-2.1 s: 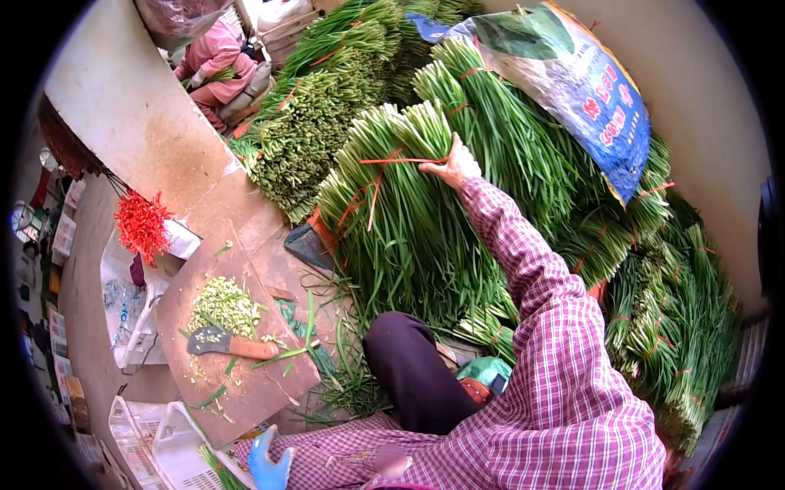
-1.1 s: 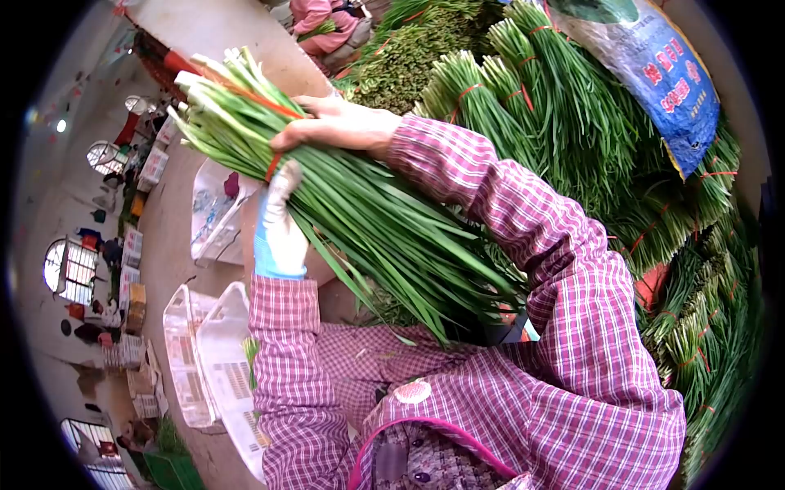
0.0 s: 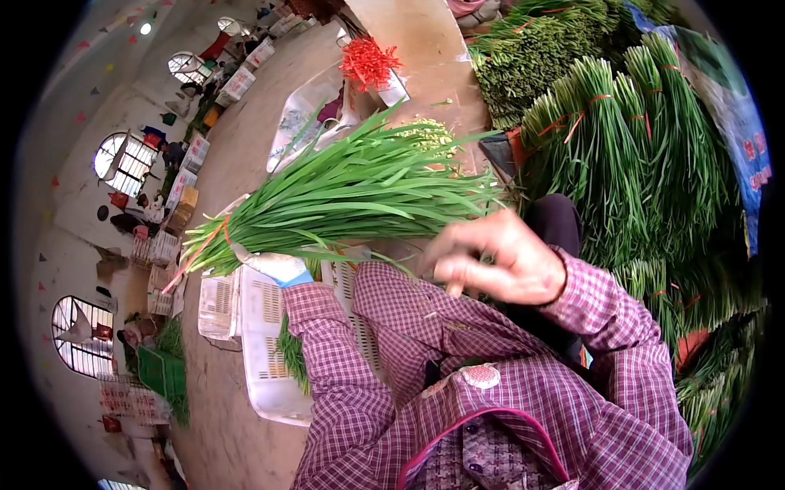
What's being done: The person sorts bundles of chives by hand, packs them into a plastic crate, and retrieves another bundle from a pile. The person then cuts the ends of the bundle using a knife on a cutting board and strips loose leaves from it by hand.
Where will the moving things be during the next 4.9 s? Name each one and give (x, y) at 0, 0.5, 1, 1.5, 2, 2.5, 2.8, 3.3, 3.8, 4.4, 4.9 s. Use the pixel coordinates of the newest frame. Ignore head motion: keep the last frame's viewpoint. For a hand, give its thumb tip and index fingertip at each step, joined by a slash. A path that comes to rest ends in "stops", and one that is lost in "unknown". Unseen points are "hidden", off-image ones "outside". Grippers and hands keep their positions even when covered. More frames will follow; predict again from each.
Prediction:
bundle of chives with red tie: (313, 206) (289, 214) (288, 231) (300, 247) (312, 264) (337, 283) (350, 286) (356, 279) (361, 276) (349, 271) (355, 273)
left hand: (231, 237)/(234, 209) (280, 282)/(253, 226) (251, 320)/(262, 263) (295, 292)/(290, 269) (289, 304)/(286, 286) (309, 316)/(307, 302) (323, 312)/(325, 300) (342, 292)/(334, 280) (330, 299)/(324, 288) (317, 313)/(307, 298) (328, 312)/(315, 295)
right hand: (441, 268)/(430, 267) (321, 171)/(304, 182) (298, 230)/(293, 227) (316, 254)/(309, 245) (341, 260)/(337, 248) (387, 252)/(387, 249) (467, 183)/(467, 181) (377, 284)/(389, 277) (367, 363)/(365, 348) (425, 155)/(425, 150) (400, 161)/(398, 146)

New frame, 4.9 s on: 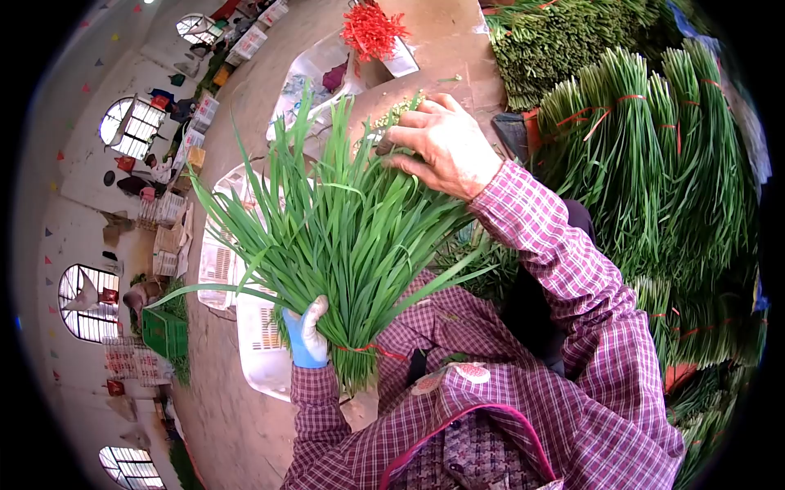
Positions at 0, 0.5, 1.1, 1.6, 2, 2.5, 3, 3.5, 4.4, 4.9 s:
bundle of chives with red tie: (346, 263) (348, 265) (342, 269) (344, 282) (343, 286) (345, 286) (348, 284) (347, 287) stops
left hand: (316, 304)/(304, 283) (312, 306)/(302, 286) (311, 303)/(299, 285) (317, 301)/(314, 285) (331, 302)/(326, 283) (328, 301)/(326, 286) (332, 303)/(326, 286) (318, 309)/(319, 296) (323, 313)/(318, 299) (326, 312)/(321, 299)
right hand: (392, 160)/(391, 143) (420, 170)/(433, 163) (417, 172)/(419, 158) (393, 275)/(391, 257) (355, 291)/(345, 282) (366, 284)/(365, 271) (358, 292)/(361, 279) (443, 170)/(453, 157) (368, 255)/(368, 247) (366, 245)/(361, 229)

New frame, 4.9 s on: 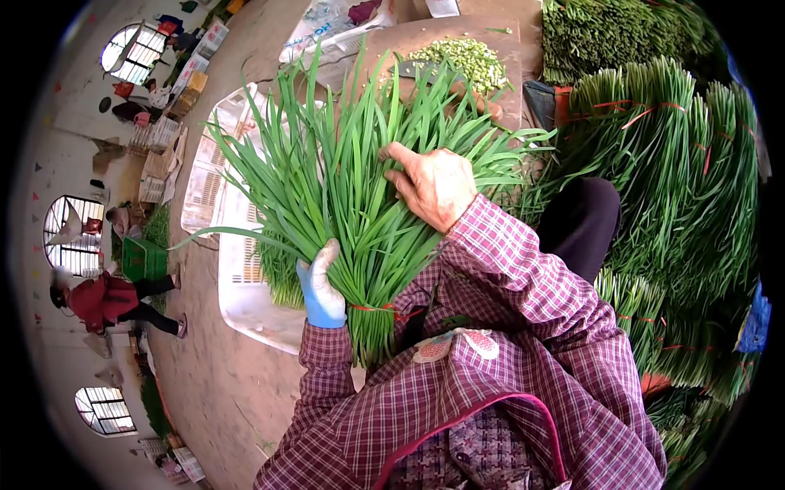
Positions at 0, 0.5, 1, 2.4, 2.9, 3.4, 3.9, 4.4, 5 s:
bundle of chives with red tie: (359, 227) (359, 226) (360, 222) (364, 219) (364, 220) (365, 219) (361, 213) (287, 133) (338, 115)
knife with wooden handle: (454, 87) (454, 87) (454, 87) (454, 87) (454, 87) (454, 87) (454, 87) (454, 87) (466, 74)
left hand: (327, 248)/(324, 232) (328, 249)/(324, 232) (325, 250)/(321, 233) (330, 266)/(318, 235) (335, 266)/(322, 235) (333, 263)/(323, 232) (309, 252)/(304, 228) (261, 158)/(280, 142) (323, 156)/(352, 151)
right hand: (393, 174)/(390, 155) (388, 169)/(398, 160) (386, 163)/(396, 157) (439, 120)/(445, 105) (431, 131)/(434, 117) (435, 143)/(434, 134) (486, 51)/(488, 53) (493, 101)/(502, 82) (486, 105)/(495, 85)

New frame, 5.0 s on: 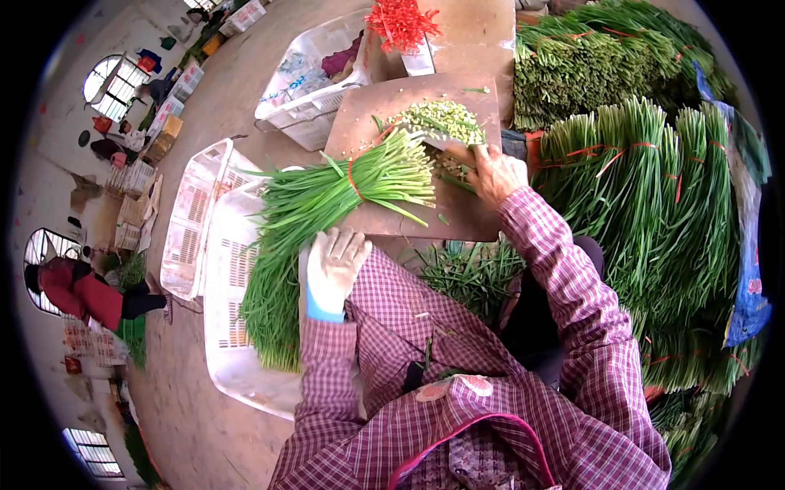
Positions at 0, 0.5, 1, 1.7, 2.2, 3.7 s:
knife with wooden handle: (451, 147) (476, 131) (477, 150) (439, 163) (449, 162) (419, 168)
left hand: (314, 234)/(339, 225) (393, 205)/(381, 128) (398, 190)/(380, 133) (406, 196)/(385, 137) (405, 197)/(385, 139) (407, 189)/(392, 159)
right hand: (470, 175)/(478, 153) (508, 185)/(499, 175) (482, 212)/(493, 189) (453, 203)/(466, 178) (459, 209)/(470, 177) (436, 204)/(450, 194)

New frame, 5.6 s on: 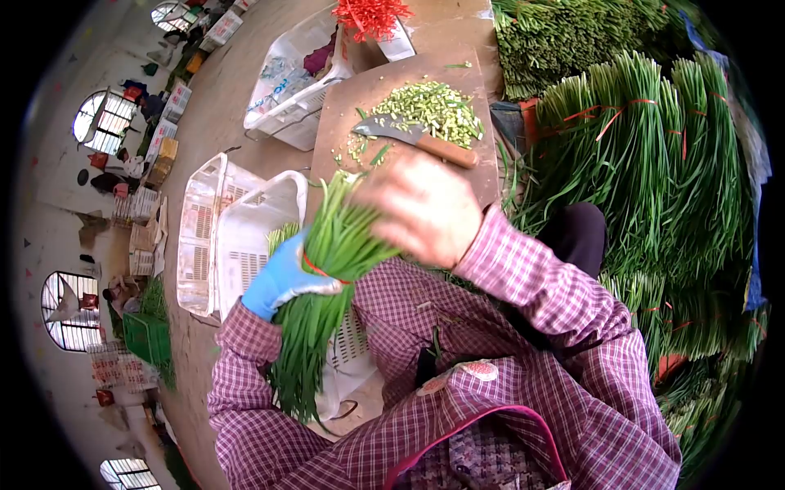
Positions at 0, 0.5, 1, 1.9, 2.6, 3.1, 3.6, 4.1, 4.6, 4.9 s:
bundle of chives with red tie: (321, 288) (366, 350) (367, 350) (356, 365) (362, 366) (372, 366) (375, 357) (370, 360) (364, 382) (380, 380)
left hand: (342, 288)/(340, 226) (385, 350)/(370, 297) (392, 349)/(365, 304) (385, 358)/(346, 323) (389, 363)/(350, 325) (404, 358)/(362, 322) (401, 355)/(363, 317) (394, 361)/(356, 319) (350, 388)/(368, 348) (363, 386)/(404, 346)
right hand: (381, 230)/(372, 204) (429, 246)/(432, 230) (390, 303)/(398, 264) (407, 300)/(405, 282) (412, 310)/(402, 299) (395, 314)/(407, 285) (433, 311)/(433, 303) (459, 277)/(464, 271) (406, 273)/(403, 258) (431, 286)/(435, 283)

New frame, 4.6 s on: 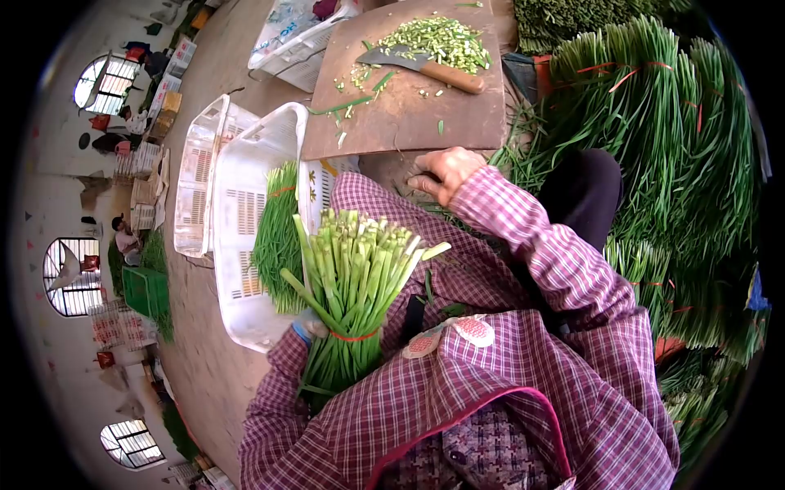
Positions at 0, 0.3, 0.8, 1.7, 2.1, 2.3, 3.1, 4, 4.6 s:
bundle of chives with red tie: (352, 318) (367, 312) (367, 308) (367, 305) (364, 301) (365, 299) stops
left hand: (336, 323)/(359, 282) (347, 319)/(395, 277) (345, 317)/(398, 279) (336, 315)/(393, 287) (344, 305)/(384, 284) (345, 301)/(377, 290) (350, 297)/(360, 297) (346, 281)/(362, 278) (349, 283)/(360, 276)
right hand: (401, 188)/(399, 175) (428, 207)/(433, 207) (426, 196)/(427, 183) (419, 194)/(427, 183) (368, 268)/(369, 239) (373, 263)/(375, 239) (366, 228)/(371, 206) (370, 229)/(386, 203) (387, 201)/(392, 192)

